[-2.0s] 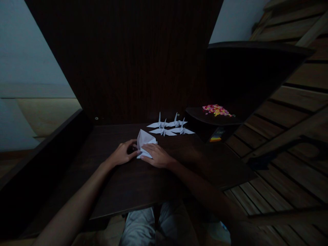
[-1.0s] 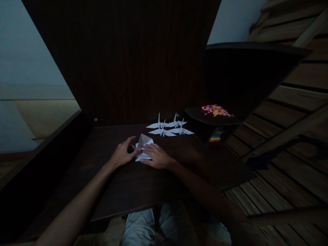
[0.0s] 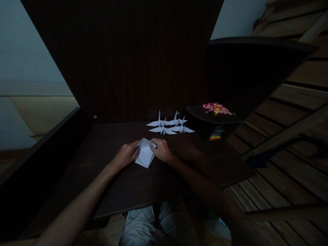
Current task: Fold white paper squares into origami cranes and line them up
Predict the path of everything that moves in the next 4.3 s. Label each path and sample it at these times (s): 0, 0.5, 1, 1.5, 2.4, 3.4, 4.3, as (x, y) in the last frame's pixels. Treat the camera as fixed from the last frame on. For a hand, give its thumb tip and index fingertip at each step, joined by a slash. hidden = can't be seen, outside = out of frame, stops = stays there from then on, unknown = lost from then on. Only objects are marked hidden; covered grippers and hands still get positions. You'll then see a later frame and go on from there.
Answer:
left hand: (140, 148)/(143, 143) (141, 149)/(145, 142) (143, 149)/(145, 141) (138, 146)/(136, 134) (139, 151)/(143, 148) (145, 153)/(142, 138) (140, 154)/(142, 141)
right hand: (150, 145)/(148, 145) (148, 142)/(147, 144) (148, 142)/(147, 145) (154, 149)/(148, 143) (149, 147)/(147, 145) (146, 152)/(144, 149) (147, 151)/(144, 143)

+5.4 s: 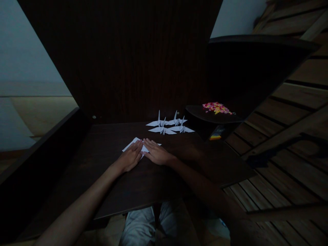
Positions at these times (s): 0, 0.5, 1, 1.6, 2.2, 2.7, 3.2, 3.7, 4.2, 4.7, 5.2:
partly folded white origami paper: (142, 147) (142, 146) (143, 147) (142, 147) (142, 144) (143, 144) (133, 136) (142, 147) (144, 152) (140, 148) (139, 148)
left hand: (142, 153)/(144, 144) (142, 153)/(139, 143) (141, 153)/(139, 143) (145, 156)/(146, 146) (144, 154)/(144, 143) (137, 150)/(143, 141) (132, 137)/(131, 136) (142, 143)/(142, 141) (143, 145)/(144, 144) (139, 141)/(139, 141) (138, 141)/(138, 141)
right hand: (143, 154)/(142, 143) (145, 153)/(146, 141) (147, 151)/(150, 141) (149, 151)/(149, 141) (152, 145)/(149, 145) (149, 147)/(146, 144) (147, 147)/(150, 130) (149, 143)/(150, 135) (149, 145)/(149, 137) (151, 153)/(147, 146) (152, 153)/(146, 147)

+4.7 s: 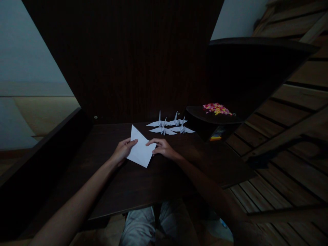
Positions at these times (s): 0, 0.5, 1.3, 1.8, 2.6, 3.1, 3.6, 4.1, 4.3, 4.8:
partly folded white origami paper: (140, 148) (140, 148) (145, 149) (146, 147) (149, 146) (147, 146) (146, 143) (146, 142) (146, 143) (144, 144)
left hand: (140, 141)/(140, 141) (139, 141)/(139, 141) (141, 143)/(143, 143) (145, 148)/(143, 135) (146, 146)/(147, 141) (144, 143)/(144, 141) (142, 141)/(140, 140) (144, 144)/(141, 139) (144, 144)/(141, 137) (144, 143)/(143, 143)
right hand: (151, 153)/(147, 146) (152, 153)/(147, 147) (149, 147)/(148, 145) (150, 145)/(151, 143) (149, 144)/(153, 137) (156, 138)/(154, 135) (152, 141)/(154, 137) (152, 142)/(153, 141) (152, 141)/(153, 143) (152, 141)/(150, 141)

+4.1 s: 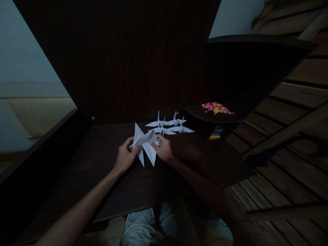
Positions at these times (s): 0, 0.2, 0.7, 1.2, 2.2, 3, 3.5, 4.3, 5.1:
partly folded white origami paper: (145, 143) (145, 143) (143, 145) (142, 148) (149, 156) (154, 145) (149, 136) (143, 146) (143, 147)
left hand: (142, 144)/(139, 139) (143, 145)/(139, 137) (143, 144)/(142, 144) (143, 143)/(144, 144) (151, 162)/(151, 152) (147, 160)/(144, 160) (145, 149)/(143, 153) (143, 146)/(144, 145) (144, 146)/(144, 146)
right hand: (151, 142)/(152, 141) (151, 142)/(152, 143) (151, 141)/(148, 142) (146, 145)/(148, 137) (156, 134)/(156, 141) (166, 128)/(163, 134) (148, 144)/(151, 141) (146, 145)/(147, 148) (147, 145)/(147, 146)

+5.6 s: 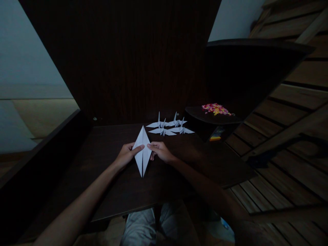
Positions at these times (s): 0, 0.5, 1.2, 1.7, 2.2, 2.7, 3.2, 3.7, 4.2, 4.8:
left hand: (145, 146)/(145, 147) (144, 145)/(144, 147) (144, 146)/(141, 143) (142, 146)/(133, 137) (144, 147)/(143, 142) (144, 148)/(143, 142) (144, 147)/(143, 142) (144, 147)/(141, 139) stops
right hand: (147, 146)/(148, 151) (146, 147)/(149, 154) (147, 146)/(148, 144) (147, 146)/(149, 141) (148, 147)/(148, 142) (147, 149)/(147, 143) (148, 147)/(148, 142) (148, 147)/(148, 139) stops

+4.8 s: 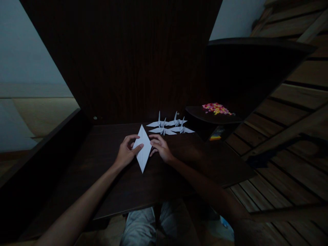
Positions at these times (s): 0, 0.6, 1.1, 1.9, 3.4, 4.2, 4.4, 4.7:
left hand: (143, 145)/(139, 138) (143, 145)/(140, 142) (145, 146)/(142, 142) (145, 152)/(145, 145) (143, 151)/(145, 147) (142, 158)/(145, 145) (142, 157)/(145, 144) (143, 157)/(147, 146)
right hand: (150, 143)/(150, 138) (150, 142)/(149, 143) (148, 146)/(147, 143) (147, 151)/(144, 149) (146, 154)/(142, 147) (147, 157)/(142, 153) stops

